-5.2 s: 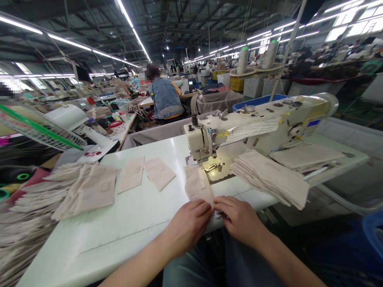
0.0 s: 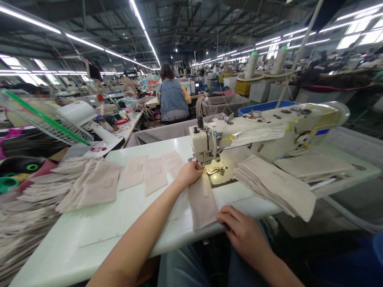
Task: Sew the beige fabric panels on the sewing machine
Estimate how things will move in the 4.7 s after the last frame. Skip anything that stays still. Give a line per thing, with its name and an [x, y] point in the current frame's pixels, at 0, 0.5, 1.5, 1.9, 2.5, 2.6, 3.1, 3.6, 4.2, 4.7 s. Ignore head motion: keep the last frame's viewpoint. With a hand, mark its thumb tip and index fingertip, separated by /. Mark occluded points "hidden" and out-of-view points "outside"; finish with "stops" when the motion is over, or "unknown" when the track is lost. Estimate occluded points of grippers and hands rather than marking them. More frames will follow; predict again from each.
beige fabric panel: [202, 200] [201, 199] [201, 196] [202, 196] [198, 187] [198, 186] [196, 178] [193, 170] [190, 164] [189, 162]
pink thread snips: [226, 226] [225, 226] [224, 224] [224, 224] [220, 213] [219, 211] [219, 207] [239, 211] [247, 212] [251, 209]
left hand: [199, 172]/[199, 174] [200, 171]/[199, 173] [194, 164]/[194, 168] [199, 197]/[200, 199] [208, 217]/[214, 211] [208, 214]/[214, 208] [207, 202]/[212, 197] [203, 191]/[209, 187] [200, 179]/[205, 178] [198, 174]/[205, 173]
right hand: [231, 226]/[215, 222] [228, 226]/[217, 224] [226, 224]/[217, 221] [226, 224]/[215, 218] [224, 213]/[213, 209] [223, 211]/[212, 207] [224, 205]/[210, 196] [244, 210]/[228, 197] [250, 210]/[234, 198] [253, 205]/[238, 195]

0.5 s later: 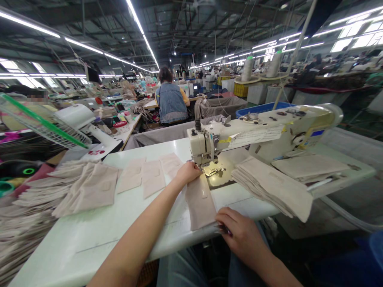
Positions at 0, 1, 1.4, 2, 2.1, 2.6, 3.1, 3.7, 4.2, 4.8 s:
beige fabric panel: [200, 201] [200, 199] [201, 198] [197, 190] [197, 188] [195, 181] [192, 173] [188, 167] [188, 164] [186, 164]
beige fabric panel: hidden hidden hidden hidden hidden hidden hidden hidden [275, 183] [268, 178]
pink thread snips: [224, 228] [223, 226] [224, 226] [219, 215] [218, 213] [218, 209] [238, 212] [245, 213] [250, 211] [281, 176]
left hand: [199, 173]/[197, 175] [193, 166]/[193, 170] [197, 199]/[199, 201] [207, 220]/[213, 213] [207, 217]/[213, 210] [206, 204]/[211, 199] [202, 193]/[208, 189] [199, 181]/[204, 180] [197, 176]/[203, 175] [198, 177]/[202, 173]
right hand: [227, 228]/[216, 227] [225, 226]/[216, 224] [225, 227]/[214, 221] [223, 215]/[212, 212] [222, 213]/[211, 209] [223, 208]/[209, 198] [243, 211]/[227, 199] [249, 211]/[233, 200] [252, 207]/[237, 197] [274, 172]/[272, 173]

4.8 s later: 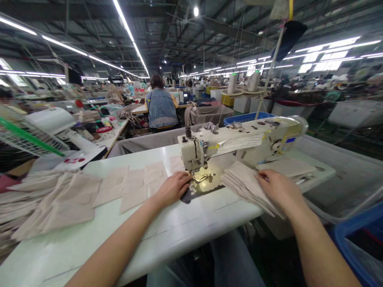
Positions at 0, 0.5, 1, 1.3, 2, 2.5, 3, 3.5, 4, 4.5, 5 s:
beige fabric panel: [178, 171] [167, 176] [177, 169] stops
beige fabric panel: [254, 182] [256, 184] [206, 217] [199, 219] [206, 230] [206, 231] [206, 232] [207, 233] [212, 234] [197, 218] [197, 216]
pink thread snips: [265, 179] [293, 193] [232, 213] [232, 224] [223, 232] [224, 233] [225, 233] [222, 233] [229, 210] [236, 226] [228, 230]
left hand: [189, 184]/[194, 179] [179, 193]/[181, 187] [200, 184]/[198, 187] [193, 182]/[191, 186] [207, 203]/[206, 207] [209, 206]/[207, 206] [210, 208]/[207, 207] [209, 209]/[209, 207] [212, 204]/[209, 208] [187, 183]/[184, 183] [189, 183]/[190, 186]
right hand: [259, 175]/[258, 177] [276, 187]/[274, 179] [217, 208]/[216, 211] [221, 218]/[219, 219] [213, 209]/[212, 223] [213, 210]/[214, 225] [213, 210]/[213, 224] [214, 207]/[213, 225] [223, 208]/[220, 213] [223, 240]/[218, 217] [220, 226]/[217, 227]

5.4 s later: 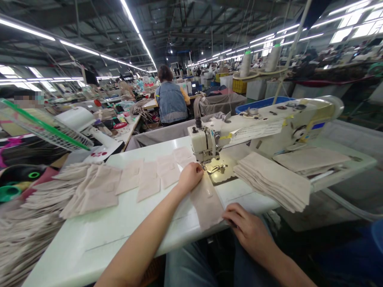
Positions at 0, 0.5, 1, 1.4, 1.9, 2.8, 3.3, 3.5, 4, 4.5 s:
beige fabric panel: [184, 157] [184, 157] [184, 157] [184, 157] [182, 155] [169, 171] stops
beige fabric panel: [206, 201] [206, 199] [205, 197] [205, 196] [205, 196] [203, 191] [199, 184] [197, 180] [195, 173] [192, 166]
pink thread snips: [231, 222] [230, 222] [227, 218] [227, 219] [227, 219] [225, 216] [220, 205] [219, 200] [215, 192] [220, 197]
left hand: [200, 172]/[201, 175] [200, 170]/[200, 172] [200, 169]/[199, 171] [202, 180]/[204, 180] [188, 161]/[188, 166] [213, 224]/[219, 213] [211, 214]/[216, 205] [211, 209]/[214, 201] [206, 194]/[210, 187] [203, 182]/[206, 178]
right hand: [236, 220]/[222, 219] [235, 223]/[220, 220] [235, 221]/[221, 219] [237, 222]/[218, 218] [236, 222]/[218, 217] [233, 219]/[215, 212] [226, 207]/[212, 202] [223, 201]/[210, 196] [219, 192]/[207, 184] [228, 198]/[213, 189]

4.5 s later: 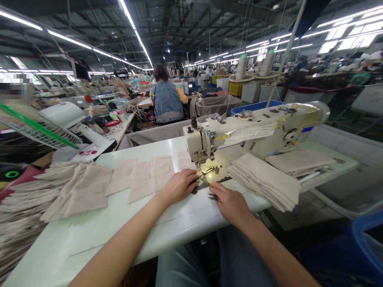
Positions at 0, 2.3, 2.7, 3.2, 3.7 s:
beige fabric panel: [186, 167] [182, 168] [164, 170] [161, 175] [162, 175]
left hand: [198, 183]/[201, 179] [181, 164]/[177, 163] [159, 168]/[154, 158] [155, 175]/[152, 172] [159, 175]/[150, 171]
right hand: [221, 199]/[207, 190] [214, 197]/[210, 196] stops

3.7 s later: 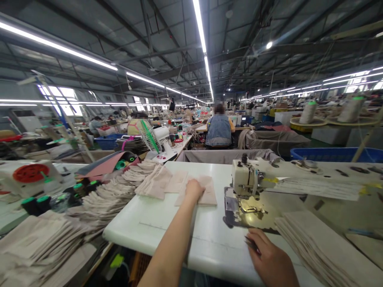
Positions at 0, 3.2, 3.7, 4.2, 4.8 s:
stack of beige fabric panels: [154, 182] [177, 199] [187, 214] [200, 227] [201, 229]
pink thread snips: [254, 246] [257, 248] [247, 240] [227, 237] [230, 253]
left hand: [203, 189]/[197, 183] [178, 193]/[171, 185] [190, 214]/[188, 196] [198, 222]/[197, 205] [194, 221]/[197, 206]
right hand: [252, 241]/[246, 236] [253, 244]/[248, 238] [238, 233]/[233, 231] [217, 233]/[218, 228] [214, 247]/[218, 241]

